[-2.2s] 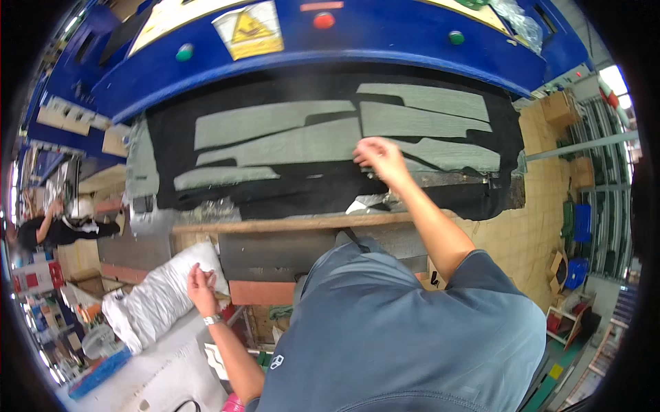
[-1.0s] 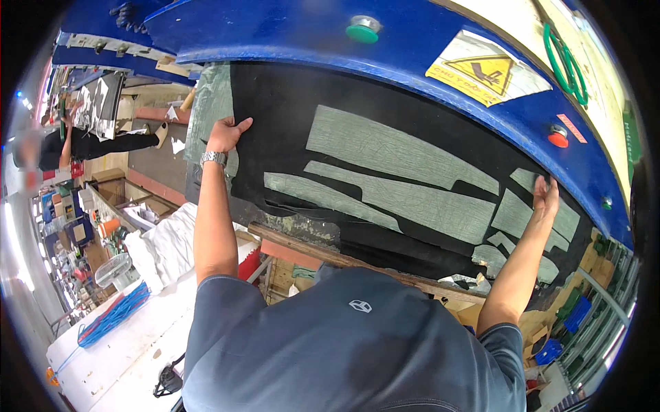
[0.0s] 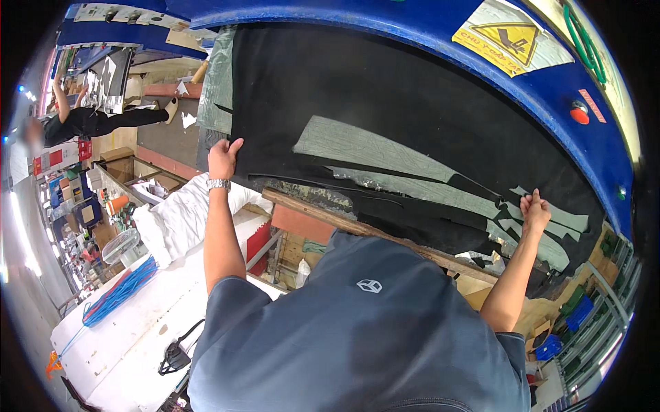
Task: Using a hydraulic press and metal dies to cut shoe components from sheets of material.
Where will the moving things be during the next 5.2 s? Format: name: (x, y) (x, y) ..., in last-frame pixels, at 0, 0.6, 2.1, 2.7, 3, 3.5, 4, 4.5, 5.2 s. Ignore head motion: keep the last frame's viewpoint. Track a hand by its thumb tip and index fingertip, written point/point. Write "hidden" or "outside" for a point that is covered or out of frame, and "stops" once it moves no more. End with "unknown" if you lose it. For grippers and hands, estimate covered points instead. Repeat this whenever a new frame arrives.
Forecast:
large black fabric sheet: (397, 139) (421, 143) (515, 182) (487, 169) (485, 170) (491, 189) (321, 135) stops
left hand: (241, 138)/(227, 154) (229, 150)/(217, 164) (366, 253)/(359, 252) (350, 261)/(345, 258) (355, 265)/(357, 260) (331, 250)/(323, 242) (310, 247)/(310, 245) (319, 303)/(319, 301) (297, 329)/(299, 325)
right hand: (536, 188)/(533, 198) (518, 211)/(512, 219) (560, 283)/(560, 286) (573, 259)/(570, 267) (572, 258)/(572, 264) (575, 242)/(580, 240) (513, 185)/(528, 169) (336, 105)/(334, 71) (309, 248)/(303, 244)

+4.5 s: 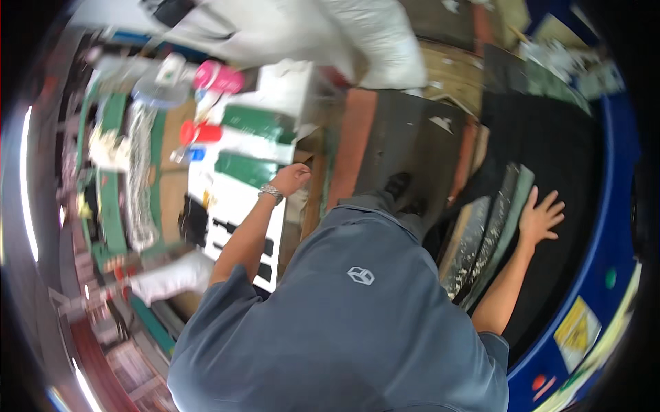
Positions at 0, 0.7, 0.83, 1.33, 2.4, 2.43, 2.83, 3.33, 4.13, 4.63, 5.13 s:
long green metal cutting die: hidden (253, 131) (253, 131) (259, 131) (348, 122) (362, 127) (477, 235) (524, 255) (519, 232) (561, 265) (521, 224)
long green metal cutting die marked 10: hidden (250, 139) (250, 139) (257, 142) (331, 128) (348, 131) (466, 234) (474, 237) (485, 229) stops
left hand: (310, 178)/(308, 176) (247, 153)/(250, 154) (240, 144)/(242, 147) (245, 133)/(247, 132) (322, 107)/(331, 98) (345, 114)/(355, 105) (485, 228)/(491, 223) (483, 223)/(480, 229) (480, 208)/(463, 215) (527, 170)/(526, 174) (529, 132)/(537, 131)
right hand: (534, 190)/(556, 191) (420, 172)/(423, 165) (399, 192)/(404, 185) (388, 223)/(396, 221) (382, 196)/(396, 187) (392, 207)/(408, 198) (464, 283)/(466, 286) (494, 296)/(494, 304) (528, 260)/(531, 262) (552, 300)/(555, 306) (530, 246)/(532, 248)

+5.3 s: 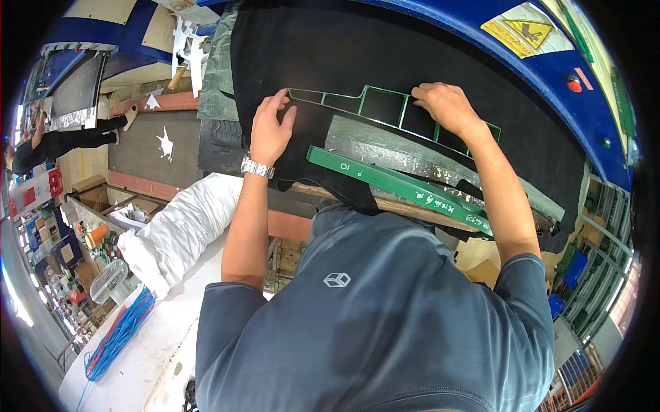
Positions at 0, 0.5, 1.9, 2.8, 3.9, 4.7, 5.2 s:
long green metal cutting die marked 10: (402, 185) (402, 185) (402, 185) (402, 185) (530, 152) (378, 59) (377, 70)
left hand: (294, 109)/(287, 91) (289, 104)/(281, 89) (290, 105)/(281, 91) (279, 105)/(267, 87) (449, 188)/(447, 176) (261, 61)/(265, 56) (282, 72)/(281, 67)
right hand: (422, 102)/(422, 98) (488, 152)/(492, 148) (484, 157)/(485, 156) (479, 157)/(482, 150) (541, 230)/(564, 162) (434, 95)/(421, 46) (417, 94)/(402, 64)

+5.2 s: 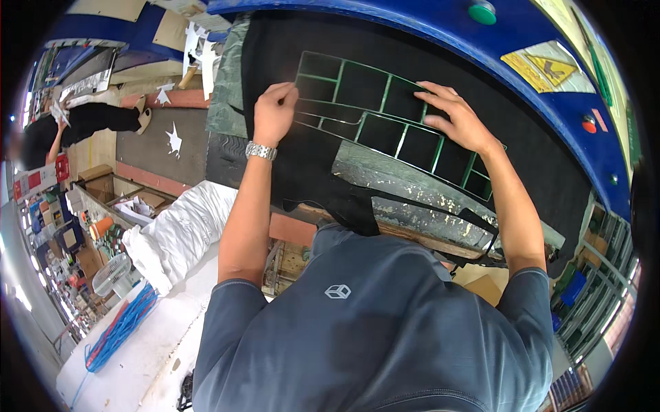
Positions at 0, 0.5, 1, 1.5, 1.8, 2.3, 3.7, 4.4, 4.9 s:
long green metal cutting die: (402, 142) (402, 142) (402, 142) (402, 142) (402, 142) (402, 142) (402, 142) (402, 142) (385, 155)
long green metal cutting die marked 10: (392, 98) (403, 105) (403, 102) (404, 104) (400, 102) (389, 116) stops
sliding press tray with worn green cutting mat: (402, 177) (402, 177) (402, 177) (402, 177) (402, 177) (402, 177) (466, 137) (448, 155) (388, 225)
left hand: (295, 90)/(294, 84) (283, 92)/(282, 90) (289, 90)/(289, 88) (284, 92)/(283, 89) (283, 89)/(282, 89) (319, 130)/(320, 124) (415, 137)/(417, 123) (398, 181)/(397, 166) (258, 123)/(266, 122)
right hand: (430, 124)/(418, 91) (499, 144)/(499, 140) (500, 148)/(501, 144) (502, 148)/(498, 144) (505, 150)/(500, 141) (518, 158)/(517, 152) (463, 163)/(474, 150) (443, 193)/(455, 183) (388, 187)/(396, 183)

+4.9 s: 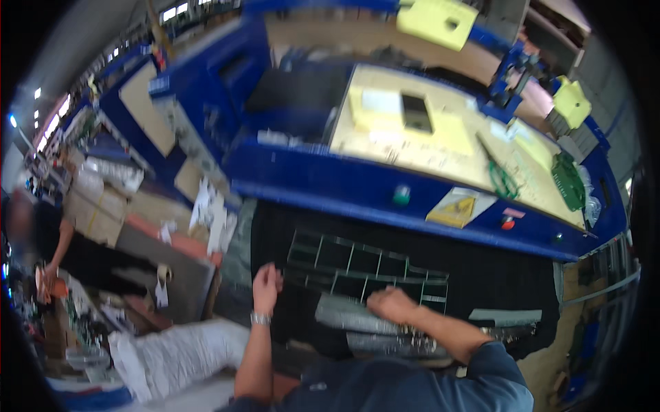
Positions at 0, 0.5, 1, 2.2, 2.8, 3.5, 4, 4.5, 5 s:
long green metal cutting die: (366, 289) (386, 333) (380, 329) stops
long green metal cutting die marked 10: (366, 260) (366, 260) (366, 260) (344, 264) (372, 246) (381, 285) (392, 287) stops
long tapered black fabric cut pieces: hidden (374, 295) (368, 294) hidden hidden (370, 239) (377, 223) (283, 296) (286, 287)
left hand: (273, 267)/(278, 268) (300, 276)/(291, 271) (330, 288)/(324, 286) (265, 348)/(258, 343) (308, 242)/(298, 236) (319, 231)/(308, 227) (346, 220)/(338, 197) (222, 335)/(222, 334) (264, 356)/(265, 354)
right hand: (372, 310)/(377, 306) (404, 350)/(414, 349) (387, 334)/(390, 313) (317, 235)/(318, 208) (393, 275)/(378, 232) (402, 288)/(397, 260) (384, 248)/(377, 235) (346, 225)/(355, 226) (284, 206)/(287, 203)

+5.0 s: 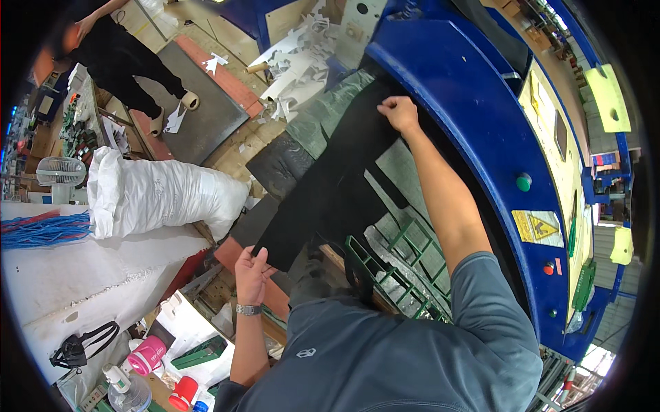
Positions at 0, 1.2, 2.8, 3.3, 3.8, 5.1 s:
long tapered black fabric cut pieces: (325, 185) (321, 202) outside outside outside outside
left hand: (262, 248)/(263, 246) (321, 246)/(337, 208) outside outside outside (340, 410)/(340, 407)
right hand: (379, 107)/(384, 107) (340, 197)/(286, 157) unknown

